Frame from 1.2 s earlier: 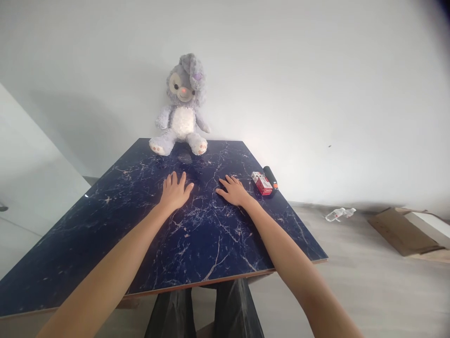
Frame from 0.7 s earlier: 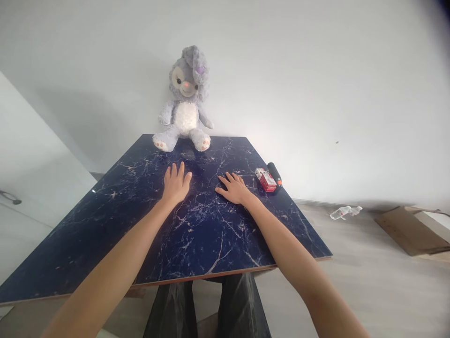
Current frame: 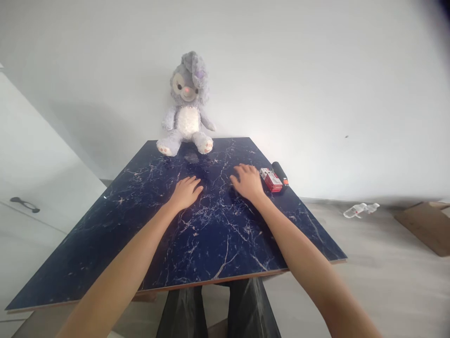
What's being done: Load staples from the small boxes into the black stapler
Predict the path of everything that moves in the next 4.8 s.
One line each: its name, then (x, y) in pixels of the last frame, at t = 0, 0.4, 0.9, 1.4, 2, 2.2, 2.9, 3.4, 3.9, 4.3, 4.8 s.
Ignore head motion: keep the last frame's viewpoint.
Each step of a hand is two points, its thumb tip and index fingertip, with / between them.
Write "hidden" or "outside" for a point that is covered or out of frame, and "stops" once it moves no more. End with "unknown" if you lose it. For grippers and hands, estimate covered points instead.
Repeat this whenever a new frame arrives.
black stapler with orange button: (280, 174) (275, 170) (176, 180) (142, 187) (164, 191) stops
red and white staple box: (274, 179) (267, 182) (170, 187) (145, 185) (144, 183) (132, 182) (140, 176) (146, 184) (153, 178) (159, 167) (177, 178)
small white printed box: (266, 173) (262, 173) (174, 177) (152, 178) (155, 175) stops
left hand: (203, 186)/(202, 180) (152, 181)/(156, 180) (153, 182)/(160, 182) (150, 192)/(151, 178) (147, 187)/(148, 183) (136, 179)/(135, 177) (137, 180)/(142, 172) (147, 180)/(152, 176) (161, 178)/(163, 176) (158, 172)/(160, 166) (170, 181)/(176, 181)
right hand: (235, 176)/(236, 168) (271, 173)/(276, 175) (174, 179)/(186, 177) (163, 178)/(172, 181) (184, 177)/(180, 181) (187, 185)/(180, 183) (193, 170)/(192, 168) (179, 176)/(179, 174) (185, 175)/(184, 174) (184, 172)/(180, 171) (185, 176)/(189, 175)

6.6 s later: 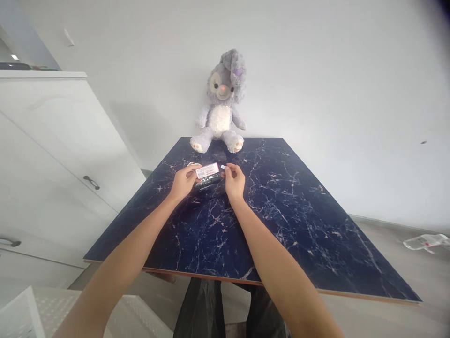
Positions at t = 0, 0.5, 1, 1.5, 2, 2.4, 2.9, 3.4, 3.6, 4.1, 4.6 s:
black stapler with orange button: (209, 182) (209, 182) (209, 182) (209, 182) (209, 182) (209, 182) (209, 182) (209, 182) (209, 182) (193, 179) (189, 183)
red and white staple box: (207, 171) (212, 175) (211, 175) (212, 176) (210, 175) (205, 174) (202, 173) (196, 169) (168, 168) (161, 178) (161, 178)
left hand: (196, 172)/(202, 167) (200, 182)/(209, 176) (205, 184)/(209, 182) (205, 179)/(210, 173) (210, 177)/(210, 170) (207, 174)/(207, 166) (205, 173)/(206, 166) (198, 167)/(198, 161) (171, 166)/(171, 165) (193, 190)/(194, 175) (181, 177)/(184, 172)
right hand: (228, 167)/(225, 166) (225, 167)/(223, 167) (224, 169)/(222, 166) (221, 169)/(227, 168) (220, 167)/(220, 169) (211, 173)/(209, 170) (211, 174)/(207, 171) (207, 176)/(206, 168) (221, 176)/(223, 169) (212, 184)/(217, 170) (210, 182)/(214, 170)

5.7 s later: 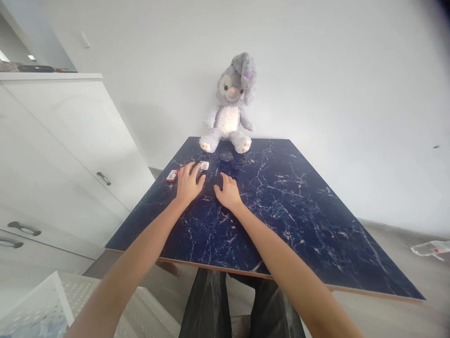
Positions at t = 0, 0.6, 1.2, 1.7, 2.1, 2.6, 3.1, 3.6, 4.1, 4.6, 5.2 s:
black stapler with orange button: hidden (193, 172) (193, 172) (194, 173) (215, 187) (228, 207) stops
red and white staple box: (194, 177) (194, 177) (188, 178) (185, 179) (197, 188) (217, 202) (217, 200) stops
red and white staple box: hidden hidden hidden hidden hidden (237, 194) (237, 196) (240, 182) (240, 184) (230, 179) (236, 183)
small white printed box: (204, 165) (204, 165) (204, 165) (207, 164) (237, 179) (250, 195) hidden hidden hidden hidden hidden
left hand: (203, 177)/(200, 165) (235, 184)/(235, 187) (175, 166)/(177, 164) (195, 157)/(198, 157) (233, 177)/(236, 178) (216, 192)/(222, 189) (220, 199)/(221, 189) (220, 182)/(223, 179) (232, 184)/(230, 180) (221, 176)/(220, 174) (227, 181)/(225, 178)
right hand: (218, 186)/(221, 173) (252, 187)/(248, 183) (252, 188)/(249, 184) (252, 186)/(248, 184) (253, 187)/(249, 181) (248, 201)/(241, 191) (242, 199)/(238, 191) (239, 189)/(239, 180) (242, 189)/(241, 178) (246, 188)/(241, 181) (247, 185)/(245, 188)

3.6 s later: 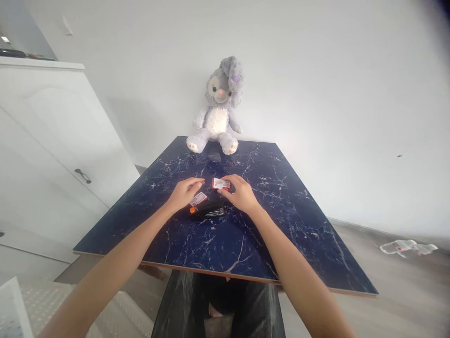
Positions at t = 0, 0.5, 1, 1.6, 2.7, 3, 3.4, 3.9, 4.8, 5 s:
black stapler with orange button: (207, 208) (207, 208) (207, 208) (207, 208) (207, 208) (207, 208) (207, 208) (208, 209) (210, 202) (208, 197)
red and white staple box: (221, 184) (220, 185) (210, 180) (215, 184) (215, 176) (217, 179) (216, 187) stops
left hand: (201, 184)/(206, 180) (213, 186)/(213, 182) (203, 177)/(203, 175) (209, 182)/(208, 179) (206, 176)/(206, 174) (209, 179)/(210, 176) (202, 182)/(204, 178) (193, 216)/(206, 203) (205, 210)/(206, 202) (203, 204)/(202, 198)
right hand: (220, 191)/(220, 182) (223, 191)/(222, 180) (226, 190)/(222, 182) (229, 187)/(227, 190) (234, 178)/(230, 181) (232, 178)/(228, 183) (235, 177)/(237, 178) (237, 180)/(238, 178) (222, 219)/(224, 214) (230, 210)/(234, 209)

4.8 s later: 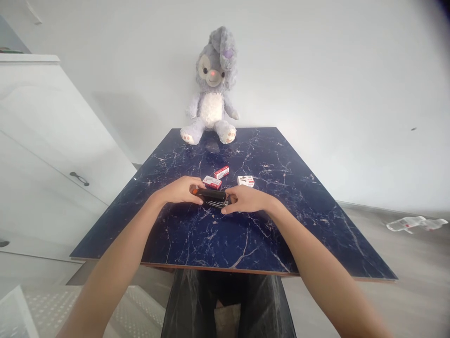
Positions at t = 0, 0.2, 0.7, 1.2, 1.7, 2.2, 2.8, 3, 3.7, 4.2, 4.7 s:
black stapler with orange button: (210, 195) (206, 190) (208, 185) stops
left hand: (204, 204)/(205, 195) (202, 198)/(201, 191) (203, 192)/(202, 186) stops
right hand: (223, 212)/(225, 206) (231, 201)/(236, 201) (230, 189)/(233, 187) (232, 178)/(231, 177) (229, 182)/(227, 180) (227, 187)/(225, 186) (228, 189)/(226, 187) (228, 189)/(226, 187) (226, 189)/(226, 189) (237, 185)/(231, 182) (231, 189)/(225, 184)

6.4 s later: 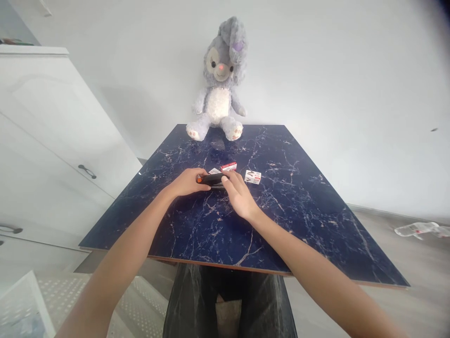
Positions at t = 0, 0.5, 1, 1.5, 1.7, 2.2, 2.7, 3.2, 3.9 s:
black stapler with orange button: (213, 179) (216, 178) (219, 180) (225, 187) stops
red and white staple box: (229, 167) (229, 167) (229, 167) (229, 167) (229, 167) (229, 167) (230, 165) (218, 167) (214, 172)
left hand: (210, 187)/(207, 182) (211, 188)/(208, 182) (221, 196)/(217, 188) (205, 183)/(213, 177) (215, 186)/(221, 172) (213, 177)/(217, 170) (219, 170)/(225, 169) (211, 168)/(207, 170) (217, 181)/(219, 171)
right hand: (225, 177)/(221, 170) (232, 174)/(232, 159) (232, 173)/(232, 155) (238, 170)/(230, 163) (239, 168)/(229, 168) (255, 165)/(249, 160) (249, 180)/(244, 172) stops

